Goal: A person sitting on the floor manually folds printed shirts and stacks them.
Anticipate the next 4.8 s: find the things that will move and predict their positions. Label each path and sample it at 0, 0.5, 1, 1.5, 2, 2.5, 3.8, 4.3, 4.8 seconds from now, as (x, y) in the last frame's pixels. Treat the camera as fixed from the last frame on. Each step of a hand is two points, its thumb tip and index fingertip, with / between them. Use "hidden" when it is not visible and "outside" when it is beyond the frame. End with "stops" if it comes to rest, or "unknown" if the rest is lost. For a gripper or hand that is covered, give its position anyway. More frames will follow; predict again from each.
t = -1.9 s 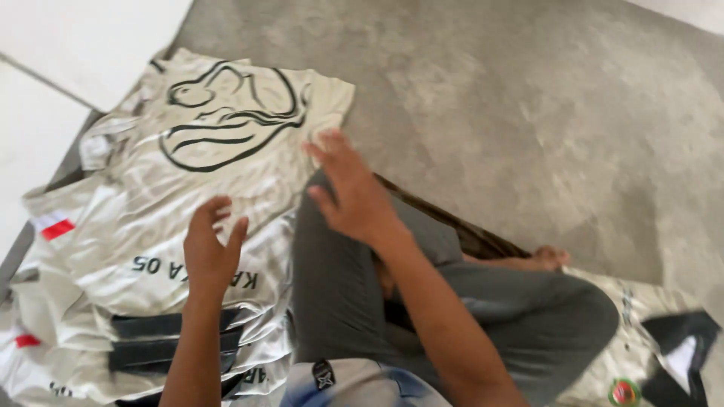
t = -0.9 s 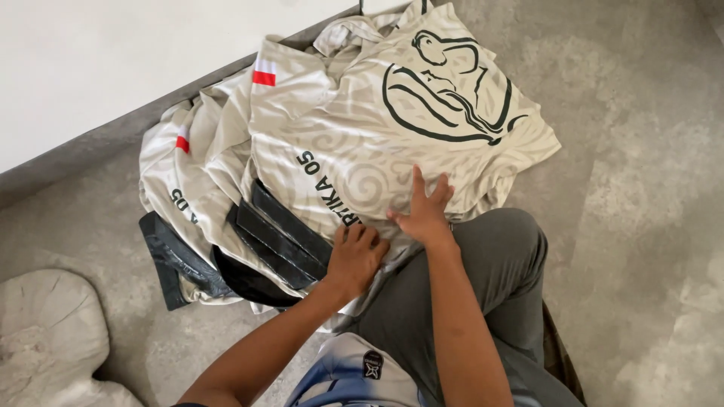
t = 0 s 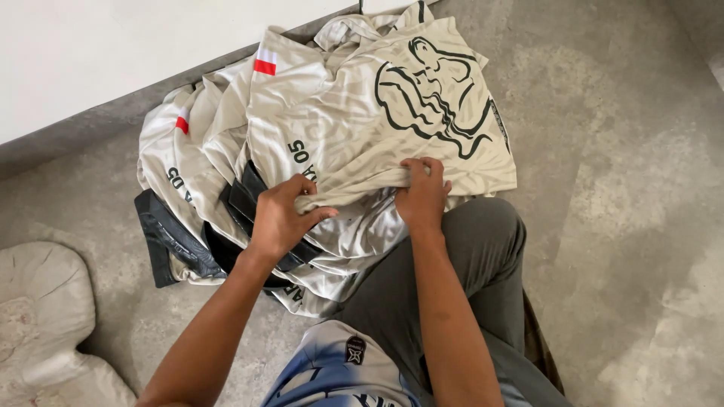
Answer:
cream printed shirt with dark collar: (368, 136) (362, 137) (362, 153) (379, 165) (415, 149) (559, 181) (655, 292) (664, 304) (676, 306)
left hand: (336, 208)/(315, 193) (265, 219)/(257, 210) (301, 247)/(297, 233) (276, 264)/(282, 256) (331, 215)/(325, 208) (472, 182)/(492, 172) (552, 215)/(567, 185) (546, 201)/(546, 180) (567, 211)/(563, 189)
right hand: (400, 189)/(403, 167) (464, 147)/(466, 138) (468, 154)/(459, 137) (526, 178)/(513, 168) (589, 194)/(574, 181) (662, 288)/(670, 271) (650, 345)/(669, 339) (660, 361)/(677, 371) (646, 349)/(676, 353)

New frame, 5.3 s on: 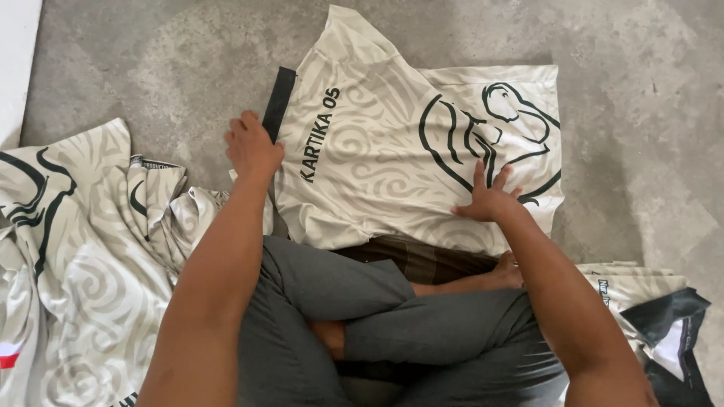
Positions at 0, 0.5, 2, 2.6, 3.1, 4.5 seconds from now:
left hand: (279, 145)/(255, 120) (351, 258)/(359, 227) (312, 170)/(313, 164) (339, 143)/(337, 122) (332, 46)/(306, 24) (365, 98)/(354, 63)
right hand: (453, 216)/(481, 167) (419, 254)/(425, 233) (563, 210)/(548, 200) (529, 182)/(536, 158) (547, 99)/(567, 80) (503, 108)/(514, 89)

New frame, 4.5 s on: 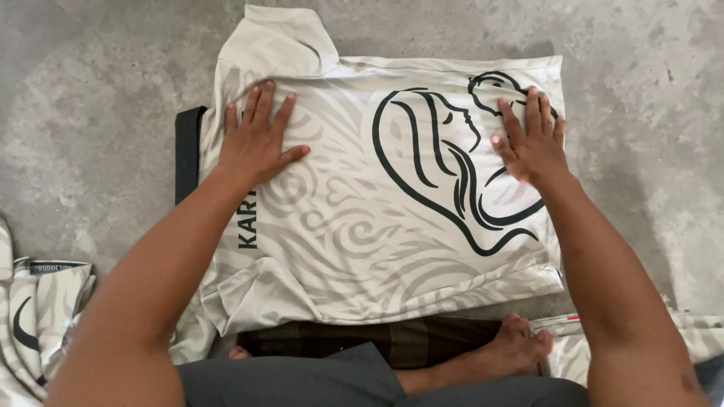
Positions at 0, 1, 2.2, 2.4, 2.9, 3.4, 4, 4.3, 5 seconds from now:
cream printed shirt with dark collar: (379, 187) (385, 184) (370, 196) (371, 202) (380, 192) (381, 194) (380, 191) (379, 194) (389, 200)
left hand: (310, 144)/(290, 97) (279, 229)/(270, 175) (225, 288)/(217, 254) (211, 272)/(209, 252) (252, 272)/(241, 274) (228, 278)/(215, 259) (222, 268)/(204, 243) (221, 293)/(222, 259) (235, 254)/(201, 197)
right hand: (490, 133)/(502, 103) (482, 256)/(495, 204) (540, 283)/(541, 272) (542, 286)/(545, 275) (552, 291)/(552, 267) (568, 261)/(570, 263) (581, 261)/(582, 265) (565, 271)/(586, 256) (556, 259)/(596, 225)

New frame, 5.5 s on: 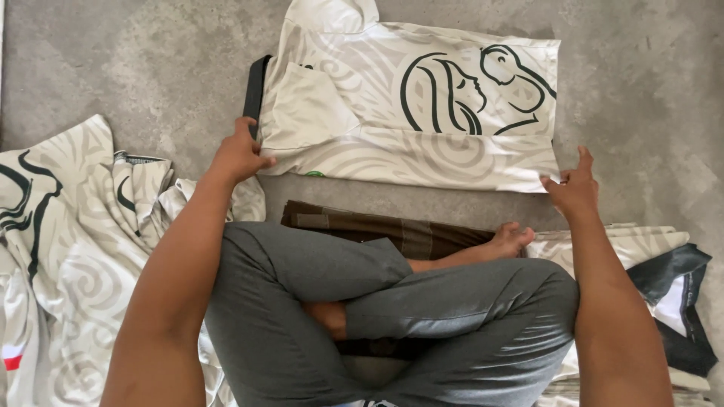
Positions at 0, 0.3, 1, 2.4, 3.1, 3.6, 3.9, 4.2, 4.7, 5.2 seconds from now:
cream printed shirt with dark collar: (407, 107) (403, 111) (406, 112) (407, 112) (405, 113) (400, 114) (400, 109) (392, 113) (392, 109) (386, 106)
left hand: (275, 160)/(254, 122) (259, 169)/(247, 144) (259, 170)/(250, 159) (270, 155)/(255, 153) (272, 120)/(259, 128) (267, 170)/(248, 174) (262, 165)/(256, 159) (255, 159)/(254, 159) (255, 160)/(251, 158) (276, 156)/(271, 154)
right hand: (544, 177)/(582, 146) (549, 184)/(589, 156) (549, 189)/(558, 186) (553, 184)/(569, 177) (538, 161)/(554, 150) (493, 171)/(503, 164) (435, 149)/(436, 131) (347, 103)/(343, 79) (339, 81)/(343, 74) (322, 119)/(318, 99)

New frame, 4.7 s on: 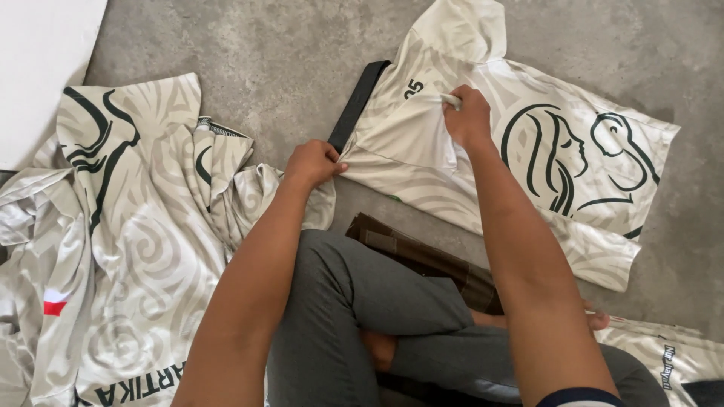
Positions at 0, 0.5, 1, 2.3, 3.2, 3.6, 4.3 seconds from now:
left hand: (342, 166)/(337, 161) (370, 170)/(364, 166) (371, 183)/(367, 175) (379, 175)/(381, 156) (412, 111)/(412, 108) (412, 100)/(403, 84) (422, 79)/(416, 90)
right hand: (444, 106)/(450, 99) (426, 144)/(426, 123) (462, 202)/(455, 202) (478, 163)/(478, 136) (477, 148)/(474, 146) (470, 142)/(482, 122) (475, 146)/(481, 129)

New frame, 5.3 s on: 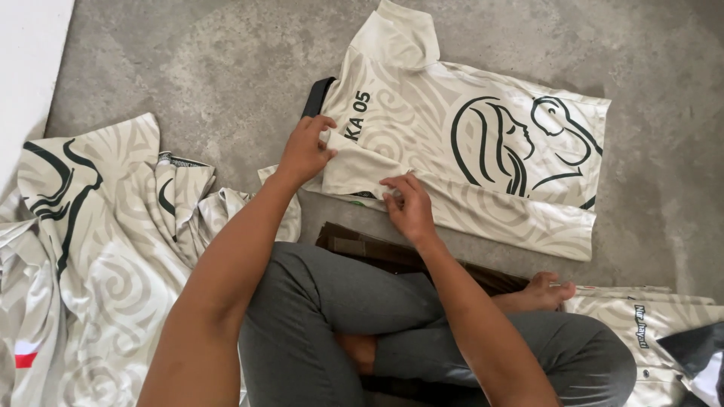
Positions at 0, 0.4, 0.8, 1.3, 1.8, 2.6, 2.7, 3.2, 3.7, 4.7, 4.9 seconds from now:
cream printed shirt with dark collar: (452, 147) (453, 149) (453, 149) (458, 149) (458, 154) (459, 152) (460, 153) (456, 153) (446, 177) (441, 174) (442, 169)
left hand: (332, 153)/(334, 128) (356, 167)/(354, 137) (360, 186)/(360, 141) (314, 135)/(283, 106) (324, 183)/(291, 189) (316, 174)/(298, 177) (313, 173)/(298, 175) (299, 177)/(293, 176) (281, 198)/(270, 208) (366, 51)/(358, 42) (359, 33)/(357, 35)
right hand: (385, 193)/(379, 181) (382, 195)/(396, 166) (375, 199)/(391, 167) (468, 181)/(471, 162) (570, 240)/(592, 232) (578, 250)/(592, 253) (580, 249)/(593, 254) (592, 243)/(596, 248) (586, 255)/(598, 258) (579, 129)/(576, 116) (595, 120)/(593, 118)

